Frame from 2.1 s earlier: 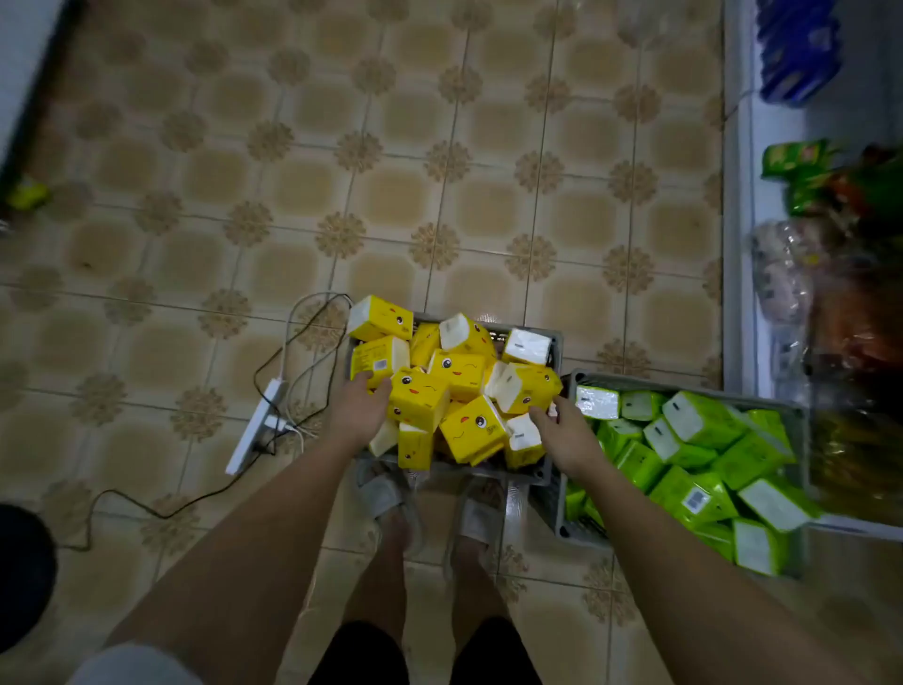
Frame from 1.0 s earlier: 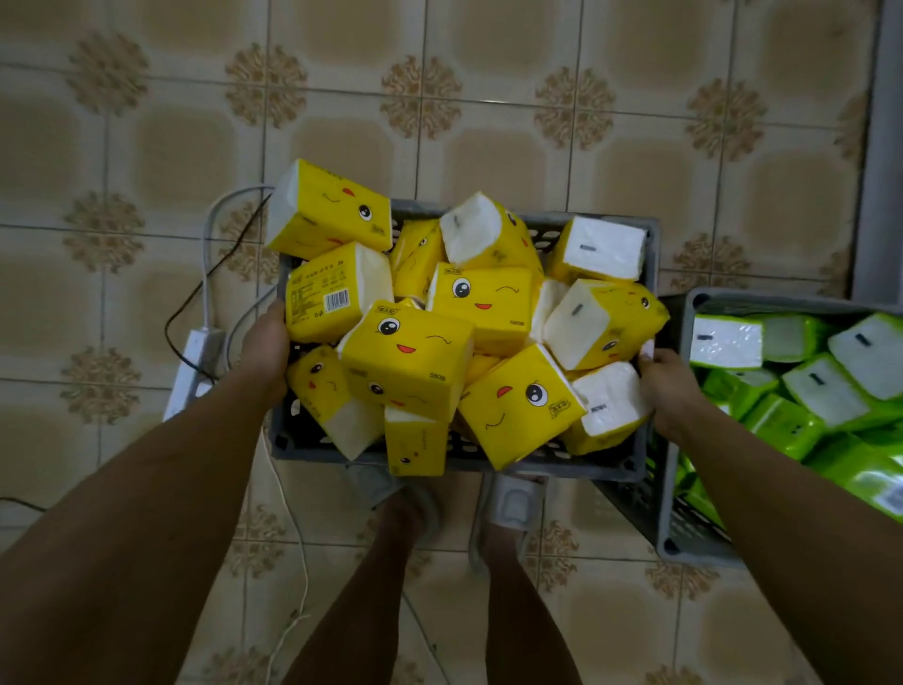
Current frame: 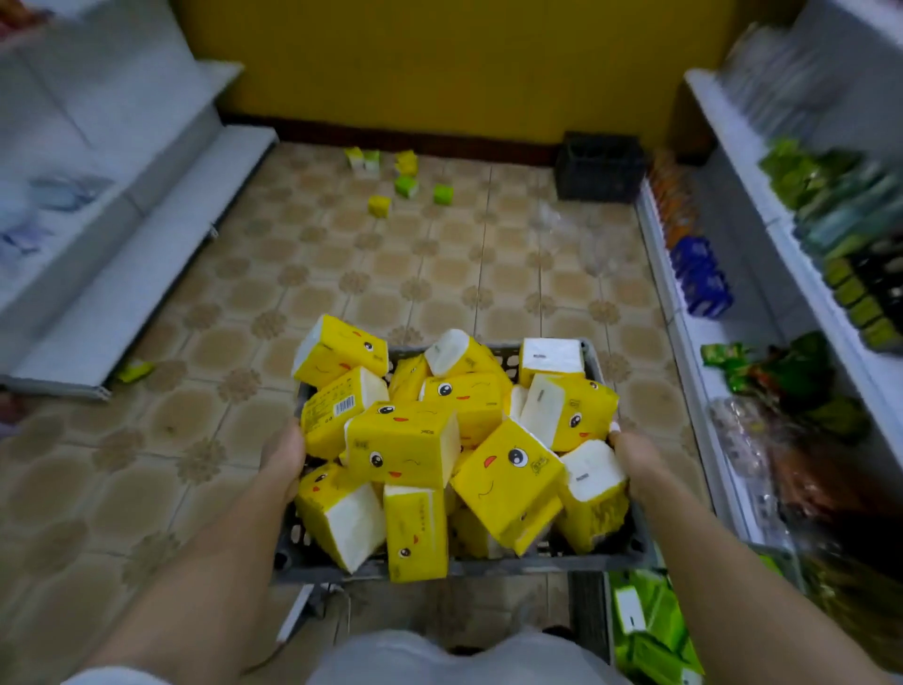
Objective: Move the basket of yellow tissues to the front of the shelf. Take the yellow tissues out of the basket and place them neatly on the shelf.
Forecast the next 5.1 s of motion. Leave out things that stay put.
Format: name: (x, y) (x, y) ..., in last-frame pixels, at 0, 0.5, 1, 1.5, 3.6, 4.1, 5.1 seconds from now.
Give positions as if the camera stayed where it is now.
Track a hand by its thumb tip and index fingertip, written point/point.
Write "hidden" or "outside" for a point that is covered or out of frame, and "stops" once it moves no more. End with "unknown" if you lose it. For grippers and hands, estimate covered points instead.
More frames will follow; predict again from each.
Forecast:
gray plastic basket: (460, 463) (472, 333) (507, 213) (494, 162) (269, 10) (243, 13) (247, 127)
yellow tissue pack: (402, 443) (414, 307) (442, 207) (435, 167) (250, 62) (237, 74) (263, 170)
yellow tissue pack: (340, 353) (346, 231) (367, 140) (367, 113) (179, 48) (168, 74) (216, 186)
yellow tissue pack: (416, 532) (432, 380) (476, 267) (466, 212) (284, 72) (269, 78) (286, 170)
yellow tissue pack: (569, 412) (561, 286) (567, 174) (539, 136) (297, 26) (263, 41) (270, 145)
yellow tissue pack: (466, 403) (470, 277) (487, 174) (471, 137) (254, 34) (232, 50) (254, 156)
yellow tissue pack: (550, 360) (545, 246) (549, 136) (521, 104) (269, 2) (234, 20) (246, 135)
left hand: (285, 414)/(304, 435) (292, 293)/(316, 316) (336, 194)/(353, 218) (337, 166)/(355, 191) (186, 62)/(205, 87) (192, 78)/(201, 82) (237, 187)/(241, 183)
right hand: (612, 422)/(609, 440) (598, 295)/(588, 317) (602, 176)/(597, 193) (571, 128)/(569, 146) (308, 8)/(315, 23) (270, 25)/(280, 44) (281, 138)/(280, 140)

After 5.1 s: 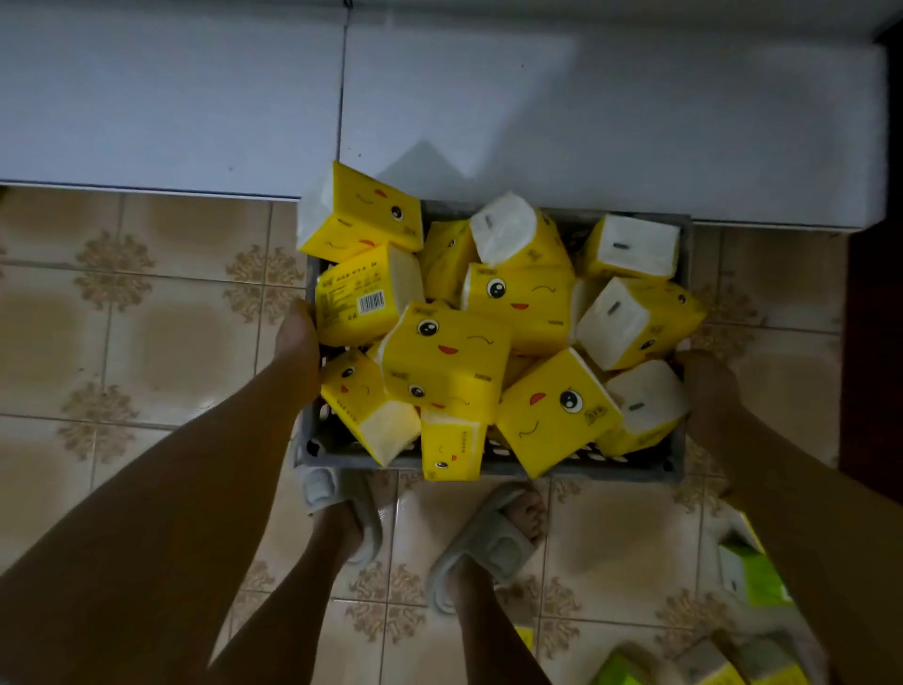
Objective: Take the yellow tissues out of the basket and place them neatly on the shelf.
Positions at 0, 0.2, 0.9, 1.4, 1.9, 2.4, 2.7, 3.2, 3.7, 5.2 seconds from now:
gray plastic basket: (494, 342) (489, 331) (493, 270) stops
yellow tissue pack: (446, 359) (441, 346) (446, 339) (426, 329) hidden hidden hidden hidden hidden hidden
yellow tissue pack: (361, 215) (363, 206) (376, 213) (376, 213) (376, 213) (376, 213) (376, 213) (376, 213) (376, 213) (383, 220)
yellow tissue pack: (453, 446) (445, 430) (442, 415) stops
right hand: (674, 365)/(657, 367) (671, 343)/(652, 374) (511, 352)/(508, 360) (474, 352)/(509, 329) unknown

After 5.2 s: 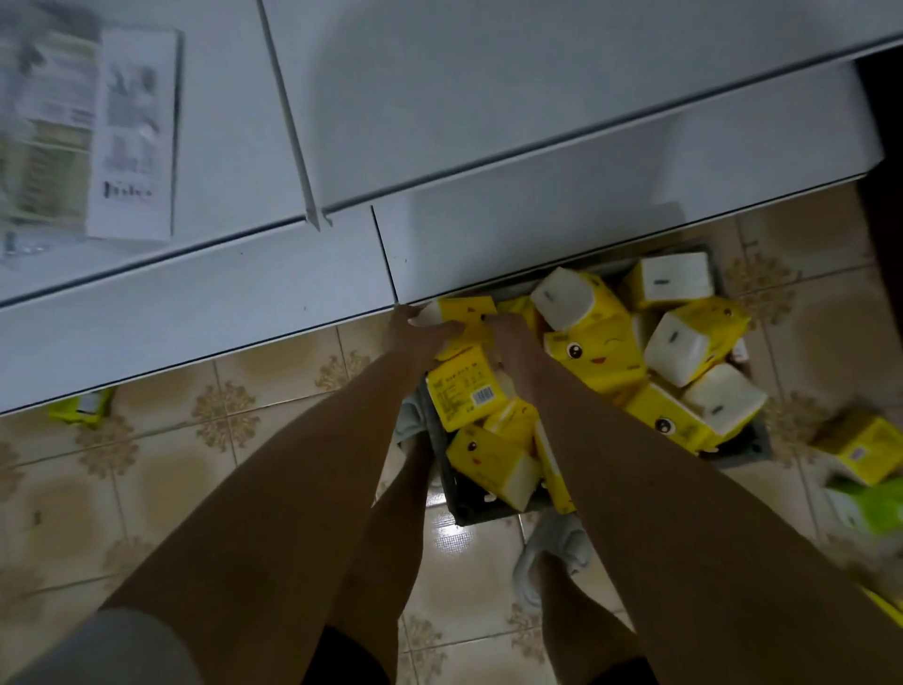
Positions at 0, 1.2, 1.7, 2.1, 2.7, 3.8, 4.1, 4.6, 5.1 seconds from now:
yellow tissue pack: (556, 473) (556, 473) (556, 473) (556, 473) (556, 473) (556, 473) (562, 452) (546, 459) (765, 535)

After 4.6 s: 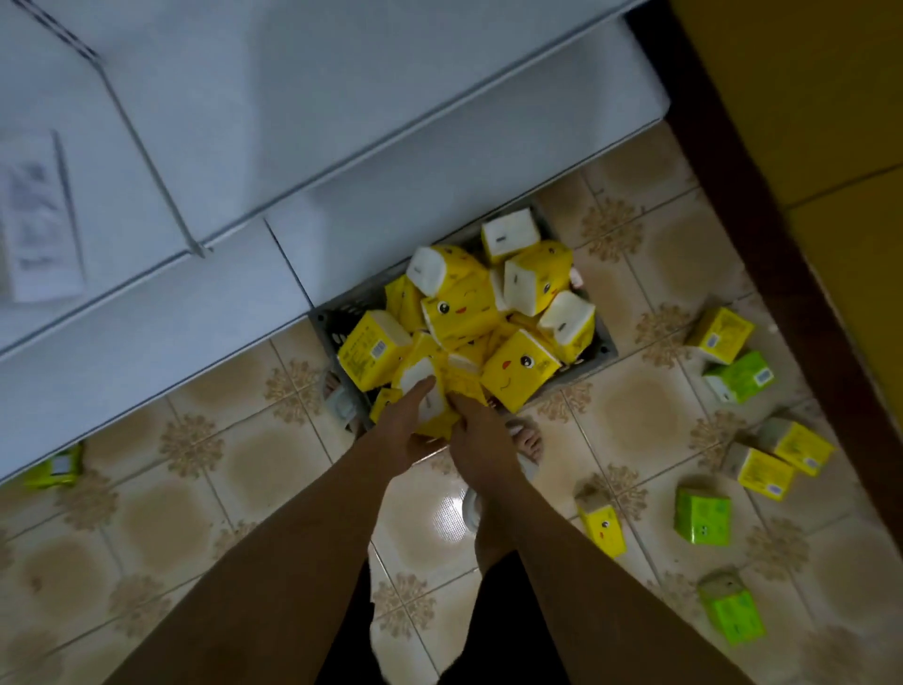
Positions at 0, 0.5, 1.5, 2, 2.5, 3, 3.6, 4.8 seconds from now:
yellow tissue pack: (439, 391) (402, 334) hidden hidden hidden hidden hidden hidden
yellow tissue pack: (538, 277) (538, 277) (538, 277) (538, 277) (538, 277) (538, 277) (538, 277) (539, 255)
left hand: (436, 377)/(436, 385) (397, 412)/(309, 342) unknown
right hand: (456, 413)/(443, 388) (512, 375)/(518, 339) unknown

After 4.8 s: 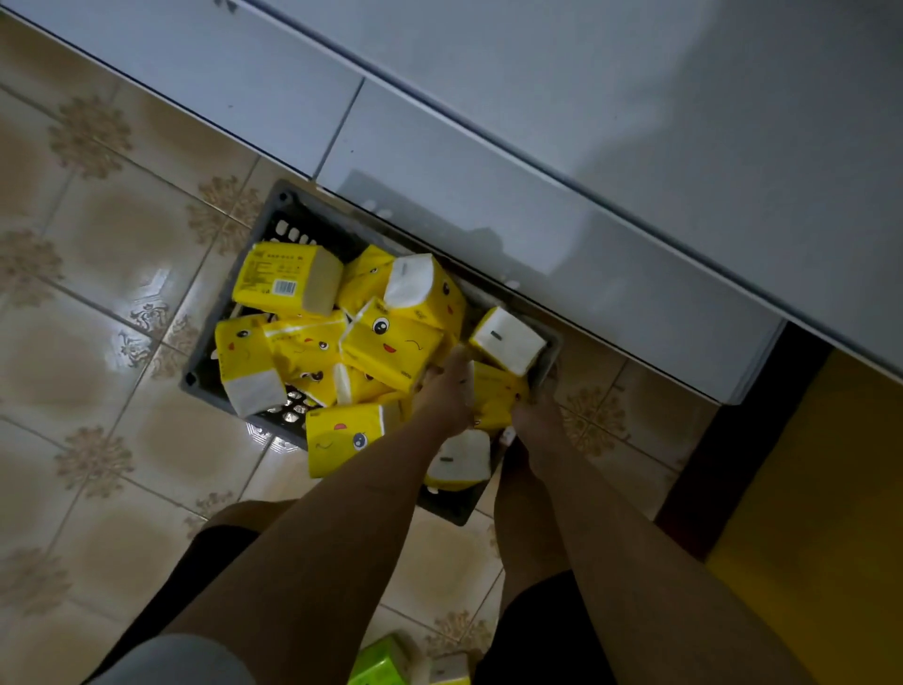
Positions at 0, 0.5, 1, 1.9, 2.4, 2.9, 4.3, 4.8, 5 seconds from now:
yellow tissue pack: (492, 394) (503, 414) hidden hidden hidden hidden hidden hidden hidden
yellow tissue pack: (391, 343) (391, 343) (391, 343) (391, 343) (391, 343) (391, 343) (355, 320) hidden hidden
left hand: (472, 411)/(457, 348) (498, 410)/(460, 390) unknown
right hand: (522, 410)/(523, 387) (605, 406)/(585, 394) unknown

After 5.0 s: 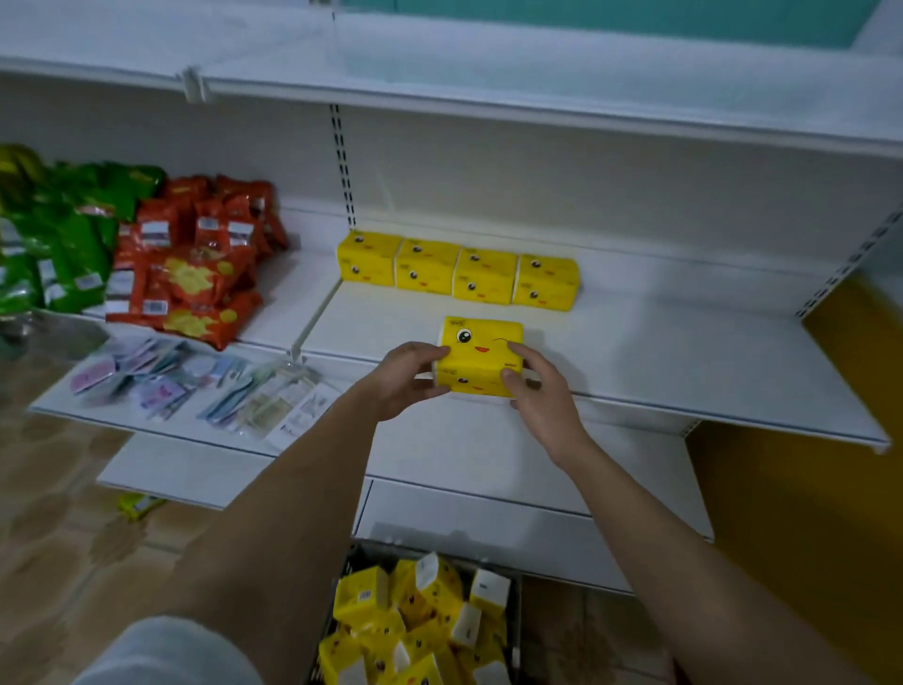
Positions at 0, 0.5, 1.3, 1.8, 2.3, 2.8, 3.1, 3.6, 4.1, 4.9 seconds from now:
yellow tissue pack: (480, 356) (594, 337) (610, 286) stops
yellow tissue pack: (488, 592) (488, 592) (488, 592) (488, 592) (488, 592) (495, 595) (484, 589) (452, 572) (482, 457) (695, 343)
left hand: (449, 353)/(444, 356) (571, 332)/(562, 330) (598, 304)/(588, 292) (448, 396)/(459, 393) (468, 568)/(462, 567) (487, 578)/(473, 588) (473, 575)/(460, 597) (426, 568)/(422, 564) (463, 432)/(465, 428) (692, 345)/(667, 336)
right hand: (504, 368)/(506, 342) (621, 349)/(619, 325) (646, 297)/(644, 284) (537, 402)/(524, 402) (502, 560)/(503, 567) (502, 588)/(503, 592) (500, 602)/(494, 590) (491, 550)/(494, 539) (521, 439)/(521, 415) (710, 342)/(717, 343)

